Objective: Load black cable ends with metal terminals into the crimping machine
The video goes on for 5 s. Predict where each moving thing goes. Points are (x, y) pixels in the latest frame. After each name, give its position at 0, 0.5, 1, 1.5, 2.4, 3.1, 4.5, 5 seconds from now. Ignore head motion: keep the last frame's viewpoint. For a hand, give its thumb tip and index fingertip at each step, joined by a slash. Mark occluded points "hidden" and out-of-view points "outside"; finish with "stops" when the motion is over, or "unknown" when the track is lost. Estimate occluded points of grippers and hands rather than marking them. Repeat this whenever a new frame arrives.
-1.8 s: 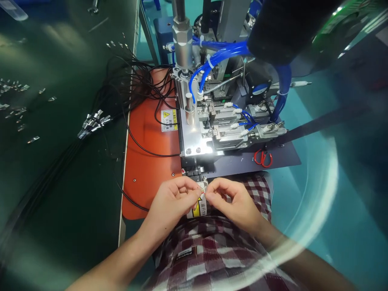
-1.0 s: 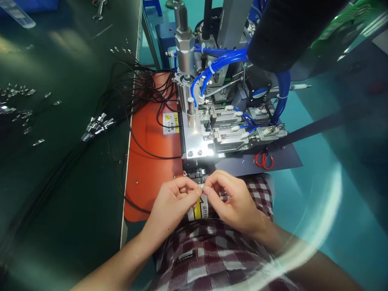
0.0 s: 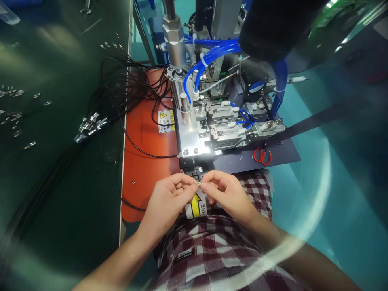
black cable with metal terminal: (133, 206) (133, 206) (133, 207) (134, 206) (138, 192) stops
left hand: (201, 185)/(198, 189) (203, 184)/(199, 189) (203, 185)/(200, 191) (202, 186)/(200, 186) (189, 175)/(198, 170) stops
right hand: (199, 185)/(202, 188) (201, 184)/(201, 184) (203, 183)/(204, 186) (205, 179)/(207, 186) (203, 167)/(206, 172) stops

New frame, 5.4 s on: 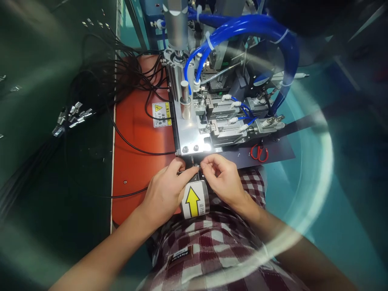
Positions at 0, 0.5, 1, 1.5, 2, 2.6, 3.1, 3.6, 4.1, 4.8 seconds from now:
black cable with metal terminal: (130, 194) (131, 195) (131, 195) (130, 195) (131, 194) (133, 195) (128, 198) (135, 198) (136, 185) (136, 181)
left hand: (188, 177)/(196, 168) (190, 177)/(195, 169) (188, 176)/(195, 169) (185, 175)/(192, 170) (183, 180)/(191, 170) (187, 180)/(195, 168) (187, 179)/(196, 168) (167, 205)/(168, 180) (164, 201)/(166, 177) (162, 200)/(164, 177)
right hand: (204, 164)/(202, 168) (204, 163)/(204, 168) (207, 170)/(205, 174) (205, 164)/(204, 171) (202, 162)/(203, 170) (201, 161)/(203, 170) (202, 163)/(203, 171) (204, 166)/(203, 172) (213, 165)/(206, 171) (204, 161)/(205, 169)

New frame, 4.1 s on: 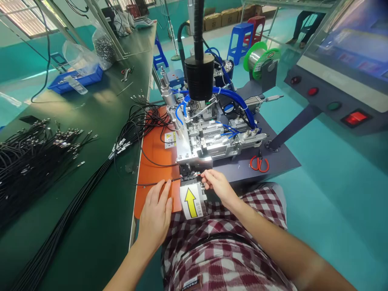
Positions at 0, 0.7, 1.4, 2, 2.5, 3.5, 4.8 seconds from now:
right hand: (204, 169)/(202, 177) (198, 168)/(201, 175) (213, 178)/(216, 186) (215, 180)/(217, 189) (212, 184)/(207, 175) (199, 168)/(201, 176) (198, 171)/(200, 176)

